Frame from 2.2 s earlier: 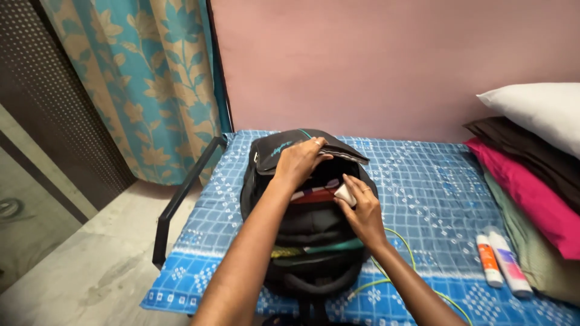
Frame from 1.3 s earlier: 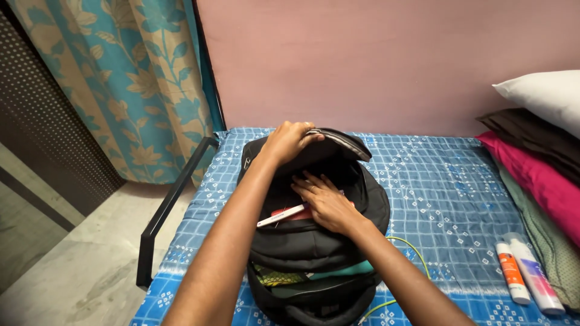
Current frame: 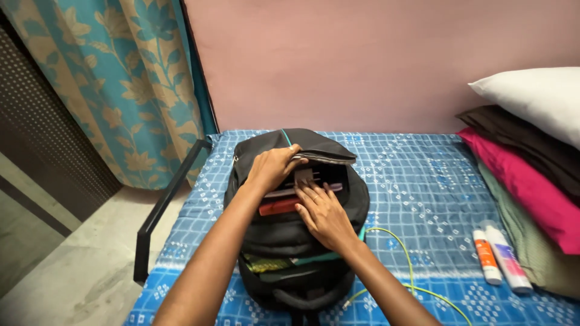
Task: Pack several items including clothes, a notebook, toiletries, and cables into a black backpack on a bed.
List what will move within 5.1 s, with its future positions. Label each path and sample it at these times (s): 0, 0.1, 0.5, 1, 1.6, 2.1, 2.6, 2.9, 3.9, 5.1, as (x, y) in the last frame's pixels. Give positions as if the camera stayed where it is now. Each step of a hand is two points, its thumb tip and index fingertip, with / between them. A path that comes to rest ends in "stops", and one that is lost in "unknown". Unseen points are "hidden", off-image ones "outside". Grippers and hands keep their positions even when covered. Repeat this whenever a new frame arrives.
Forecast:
yellow-green cable: (406, 276) (406, 276) (406, 276) (408, 281) (406, 282) (435, 222) (429, 181) (420, 176) (398, 161) (352, 203)
left hand: (307, 160)/(298, 152) (310, 168)/(307, 154) (345, 209)/(339, 174) (388, 236)/(388, 228) (379, 243)/(384, 232) (397, 214)/(385, 186) (416, 171)/(352, 136) (403, 181)/(351, 146) (341, 120)/(337, 118) (307, 125)/(308, 129)
right hand: (299, 207)/(297, 186) (316, 218)/(306, 199) (389, 240)/(374, 235) (387, 295)/(389, 283) (381, 297)/(387, 288) (424, 206)/(419, 204) (440, 138)/(425, 144) (440, 117)/(432, 116) (462, 97)/(449, 104) (383, 129)/(388, 124)

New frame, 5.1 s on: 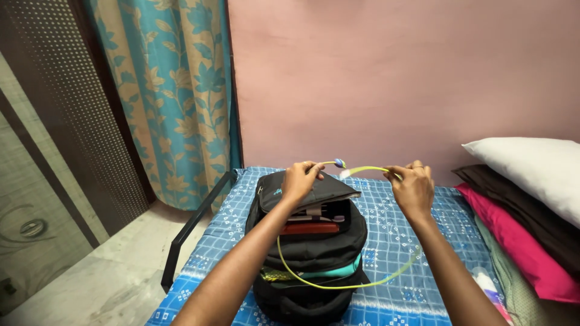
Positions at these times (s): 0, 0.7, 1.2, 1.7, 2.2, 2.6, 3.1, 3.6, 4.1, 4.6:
yellow-green cable: (352, 226) (346, 234) (346, 237) (326, 216) (305, 220) (320, 217) (320, 200) (327, 188) (333, 200) (321, 176)
left hand: (321, 164)/(322, 167) (345, 170)/(344, 189) (331, 178)/(331, 196) (303, 174)/(308, 189) (299, 191)/(291, 199) (327, 177)/(318, 187) (329, 159)/(319, 158) (288, 151)/(290, 163) (330, 163)/(336, 162) (274, 139)/(288, 150)
right hand: (383, 173)/(387, 170) (353, 182)/(347, 178) (351, 184)/(350, 184) (410, 191)/(404, 191) (424, 201)/(419, 197) (373, 188)/(374, 202) (343, 203)/(368, 194) (364, 161)/(353, 175) (338, 166)/(342, 183) (354, 174)/(355, 190)

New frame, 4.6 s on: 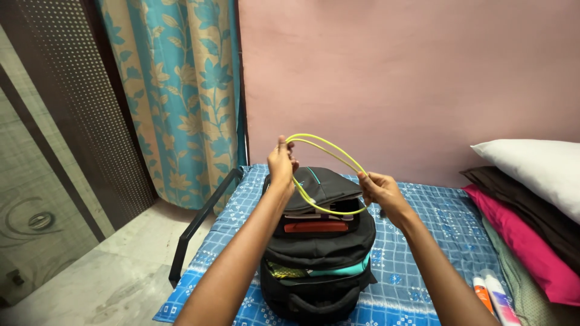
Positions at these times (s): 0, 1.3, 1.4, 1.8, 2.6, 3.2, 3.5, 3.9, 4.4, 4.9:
black backpack: (316, 243) (316, 243) (316, 243) (312, 240) (307, 231) (304, 225) (306, 226) stops
yellow-green cable: (327, 175) (326, 192) (326, 193) (345, 201) (311, 245) (308, 213) (310, 217) (303, 216) (302, 204) (315, 205)
left hand: (280, 136)/(294, 148) (295, 177)/(292, 167) (296, 179)/(293, 170) (306, 205)/(310, 192) (309, 161)/(307, 155) (310, 168)/(306, 161) (311, 170)/(308, 163) stops
right hand: (361, 173)/(361, 189) (351, 194)/(348, 197) (343, 206)/(341, 200) (370, 202)/(359, 201) (338, 249)/(330, 250) (333, 207)/(331, 203) (332, 210)/(338, 202) (311, 236)/(326, 207) (260, 255)/(260, 238) (308, 235)/(300, 231)

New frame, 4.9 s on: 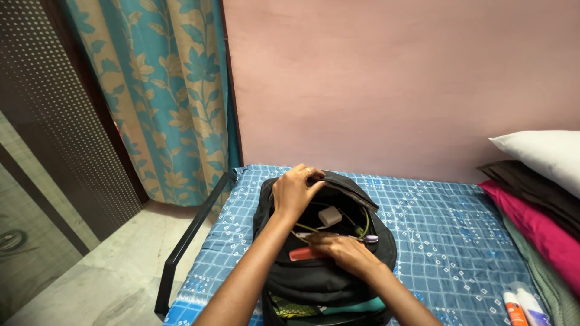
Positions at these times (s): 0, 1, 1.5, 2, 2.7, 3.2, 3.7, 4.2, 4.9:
black backpack: (325, 253) (328, 251) (325, 257) stops
yellow-green cable: (331, 222) (347, 224) (342, 233) stops
orange and white tube: (516, 312) (516, 312) (516, 312) (516, 312) (516, 312) (516, 312) (513, 319) (494, 318) (437, 251)
left hand: (324, 182)/(321, 175) (328, 192)/(324, 185) (327, 213)/(324, 207) (328, 242)/(330, 232) (395, 296)/(397, 259) outside/(465, 301) outside/(459, 320) outside/(446, 321) (430, 241)/(417, 232)
right hand: (321, 253)/(311, 248) (306, 254)/(302, 226) (310, 254)/(313, 228) (326, 272)/(332, 239) (396, 301)/(407, 269) outside/(476, 308) outside outside (462, 292)/(458, 281)

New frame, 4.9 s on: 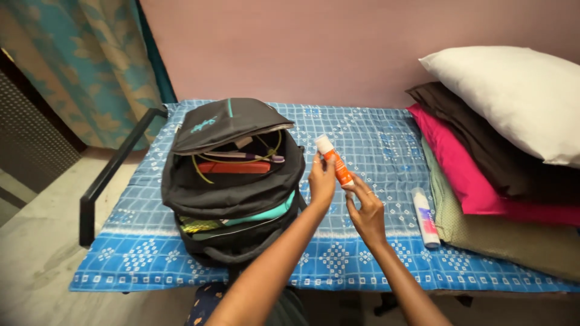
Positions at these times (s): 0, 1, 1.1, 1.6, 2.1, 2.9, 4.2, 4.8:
orange and white tube: (335, 163) (238, 155) (237, 156) (229, 158) (245, 158) (238, 152) (232, 158) (232, 158)
left hand: (332, 156)/(325, 150) (245, 149)/(230, 150) (235, 149)/(222, 150) (190, 120)/(200, 137) (194, 128)/(195, 150) (234, 166)/(225, 146) (364, 223)/(359, 199) (394, 231)/(394, 210)
right hand: (348, 194)/(346, 185) (250, 164)/(248, 147) (253, 162)/(244, 147) (229, 169)/(219, 160) (246, 169)/(246, 168) (247, 166)/(251, 144) (377, 222)/(390, 204) (404, 218)/(423, 202)

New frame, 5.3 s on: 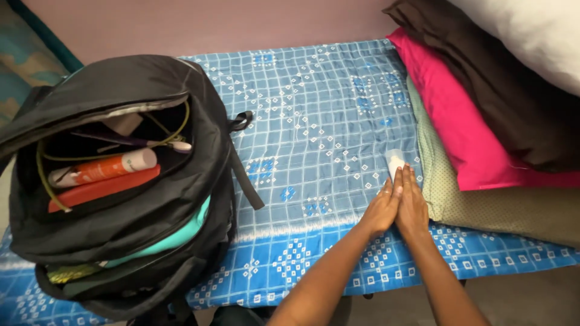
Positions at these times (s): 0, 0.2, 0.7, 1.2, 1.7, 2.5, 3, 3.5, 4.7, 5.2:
black backpack: (122, 186) (122, 186) (122, 186) (122, 186) (122, 186) (122, 186) (122, 186) (89, 180) (140, 167) (136, 171)
white spray can with pink and blue label: (400, 183) (382, 176) (329, 153) (226, 134) (97, 132) (73, 126) (121, 116) hidden hidden hidden
left hand: (400, 187)/(386, 178) (381, 179)/(374, 176) (331, 154)/(327, 146) (244, 130)/(217, 106) (129, 128)/(98, 112) (75, 149)/(60, 131) (68, 152)/(60, 133) (41, 149)/(38, 123) (69, 117)/(66, 116) (49, 122)/(51, 117)
right hand: (395, 189)/(400, 166) (383, 188)/(392, 164) (341, 174)/(338, 145) (259, 158)/(247, 126) (160, 148)/(115, 123) (113, 133)/(60, 114) (136, 140)/(122, 129) (49, 125)/(13, 112) (58, 191)/(47, 153) (46, 175)/(41, 147)

